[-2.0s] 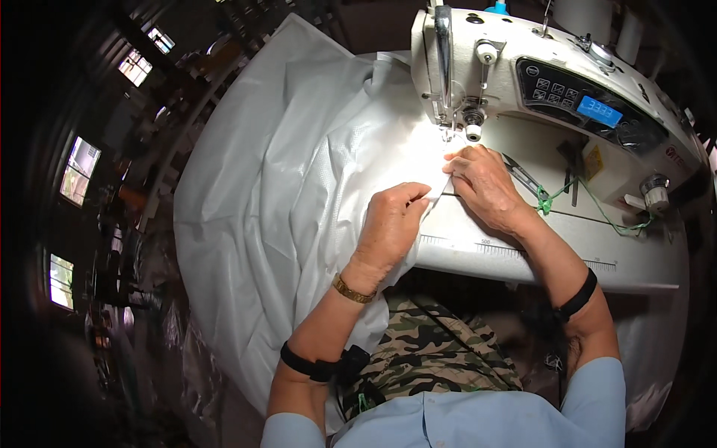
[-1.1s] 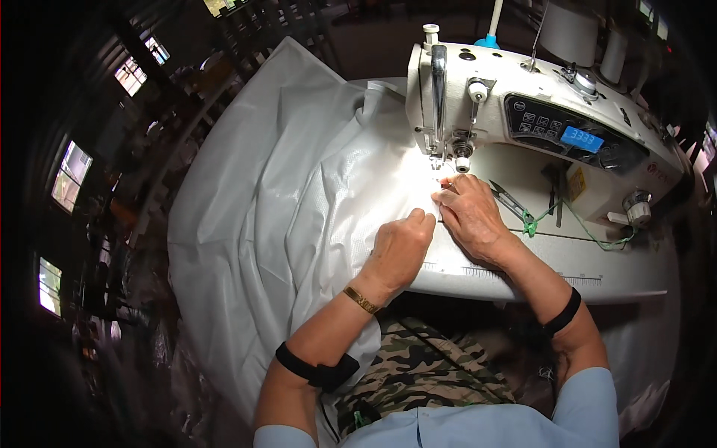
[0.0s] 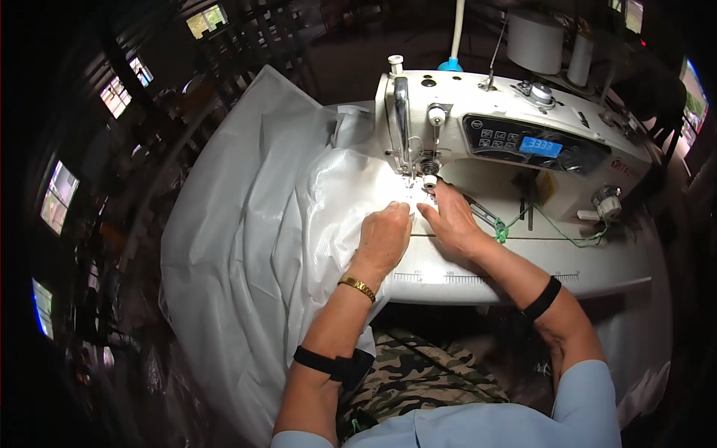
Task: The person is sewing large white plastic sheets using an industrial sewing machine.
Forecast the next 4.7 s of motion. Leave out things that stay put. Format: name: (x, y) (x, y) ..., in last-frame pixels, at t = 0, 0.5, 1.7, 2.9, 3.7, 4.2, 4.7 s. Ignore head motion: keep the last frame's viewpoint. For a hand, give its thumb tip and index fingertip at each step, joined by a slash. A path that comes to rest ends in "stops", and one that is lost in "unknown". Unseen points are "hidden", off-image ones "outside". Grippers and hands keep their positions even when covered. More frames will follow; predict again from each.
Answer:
large white woven plastic sack: (280, 235) (280, 233) (274, 241) (253, 242) (251, 246) (252, 250) (243, 308)
thread snips with green cord: (484, 214) (484, 214) (484, 214) (426, 219) (401, 208) (480, 210) (479, 207)
left hand: (408, 218)/(403, 220) (407, 218)/(401, 220) (403, 199)/(399, 202) (372, 212)/(372, 203) (376, 215)/(375, 207) (378, 216)/(375, 210) (233, 350)/(215, 317)
right hand: (421, 203)/(429, 194) (430, 178)/(428, 180) (438, 199)/(443, 191) (428, 228)/(437, 220) (400, 213)/(411, 209) (474, 221)/(486, 202) (483, 207)/(488, 191)

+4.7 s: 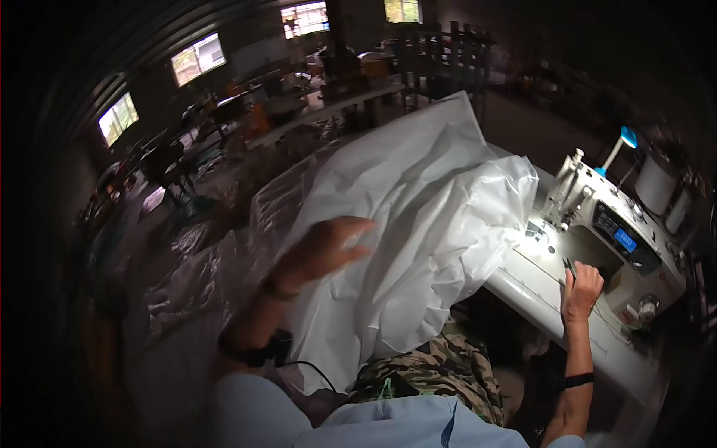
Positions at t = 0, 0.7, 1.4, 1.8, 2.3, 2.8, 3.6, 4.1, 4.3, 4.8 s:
large white woven plastic sack: (403, 230) (357, 271) (347, 250) (285, 274) hidden hidden hidden hidden hidden hidden
large white woven plastic sack: hidden hidden hidden (337, 235) (337, 235) (337, 235) (330, 185) (348, 175) (341, 167) (378, 277)
left hand: (366, 252)/(374, 222) (292, 347)/(288, 344) (376, 323)/(379, 318) (220, 290)/(224, 281) unknown
right hand: (570, 273)/(578, 263) (477, 176)/(498, 166) (386, 333)/(373, 313) (439, 274)/(436, 263) (449, 237)/(447, 230) (445, 245)/(443, 233) (452, 249)/(457, 238) (450, 248)/(450, 236) (455, 249)/(454, 238) (421, 306)/(420, 313)

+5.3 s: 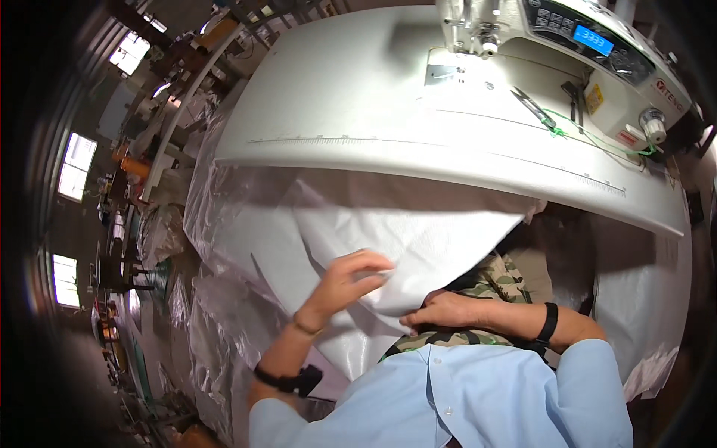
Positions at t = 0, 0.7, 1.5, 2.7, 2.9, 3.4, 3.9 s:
large white woven plastic sack: (381, 241) (419, 238) (440, 230) (432, 229) (427, 230) (412, 230) (393, 238)
left hand: (385, 280)/(389, 266) (445, 294)/(436, 292) (483, 279)/(471, 271) (472, 267)/(469, 270) (472, 266)/(469, 270) (474, 271)/(471, 274) (472, 253)/(469, 234)
right hand: (401, 320)/(407, 326) (472, 242)/(475, 247) (482, 240)/(481, 237) (503, 236)/(495, 243) (503, 236)/(495, 242) (502, 238)/(497, 242) (479, 244)/(472, 233)

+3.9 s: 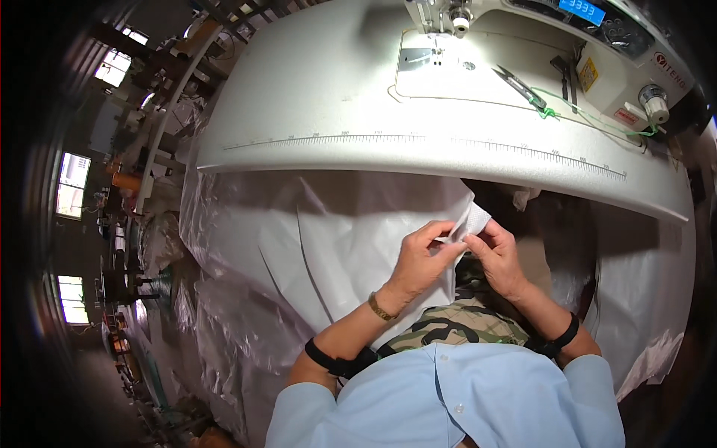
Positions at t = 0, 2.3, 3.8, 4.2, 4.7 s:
large white woven plastic sack: (358, 246) (543, 308) (486, 263) stops
right hand: (468, 237)/(460, 225) (582, 299)/(580, 310) (526, 312)/(529, 311) (531, 301)/(529, 301) (535, 304)/(541, 304)

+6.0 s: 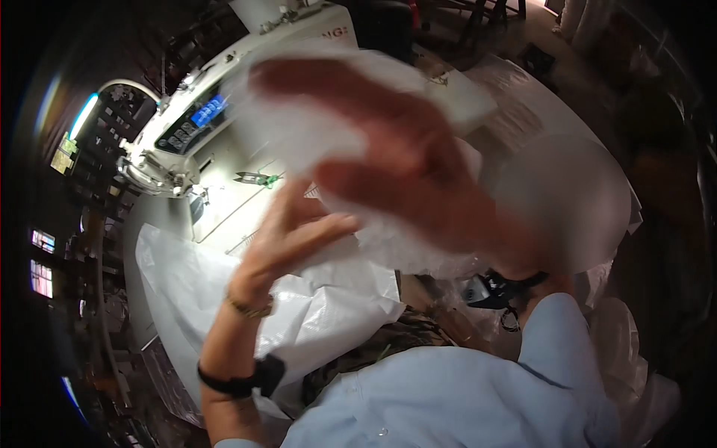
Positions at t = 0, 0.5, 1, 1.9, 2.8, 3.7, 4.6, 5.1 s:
clear plastic liner bag: (347, 157) (175, 168) (224, 337) (170, 230) (209, 366) (185, 292) (224, 307) (221, 284)
right hand: (305, 183)/(265, 94) (427, 228)/(453, 137) (386, 254)/(386, 210) (279, 260)/(268, 209) (299, 295)/(296, 286) (246, 239)/(246, 236) (304, 267)/(319, 284) (292, 231)/(294, 255)

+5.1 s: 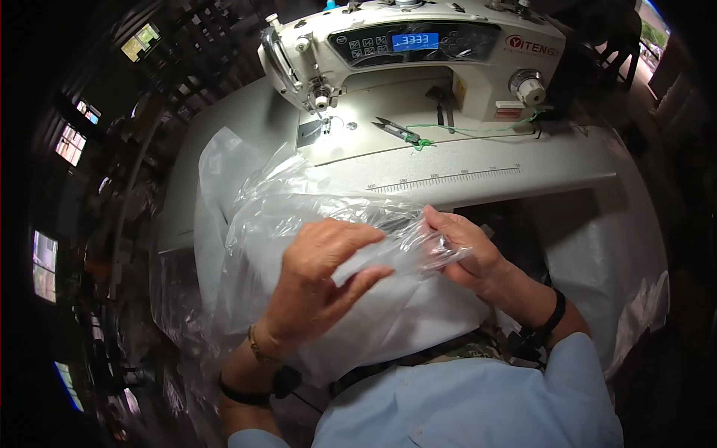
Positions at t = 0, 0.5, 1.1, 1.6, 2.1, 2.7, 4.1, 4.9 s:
clear plastic liner bag: (325, 230) (334, 226) (314, 253) (315, 282) (334, 285) (326, 297) (298, 302) (304, 306)
left hand: (376, 267)/(374, 228) (405, 259)/(385, 255) (414, 296)/(403, 295) (438, 381)/(434, 371) (301, 192)/(290, 199) (304, 234)/(293, 242) (276, 201)/(289, 214) (258, 202)/(282, 202)
right hand: (431, 206)/(425, 230) (439, 205)/(434, 216) (442, 196)/(426, 212) (369, 215)/(372, 221) (381, 248)/(389, 245) (385, 273)/(376, 237) (321, 224)/(315, 208) (298, 206)/(303, 222)

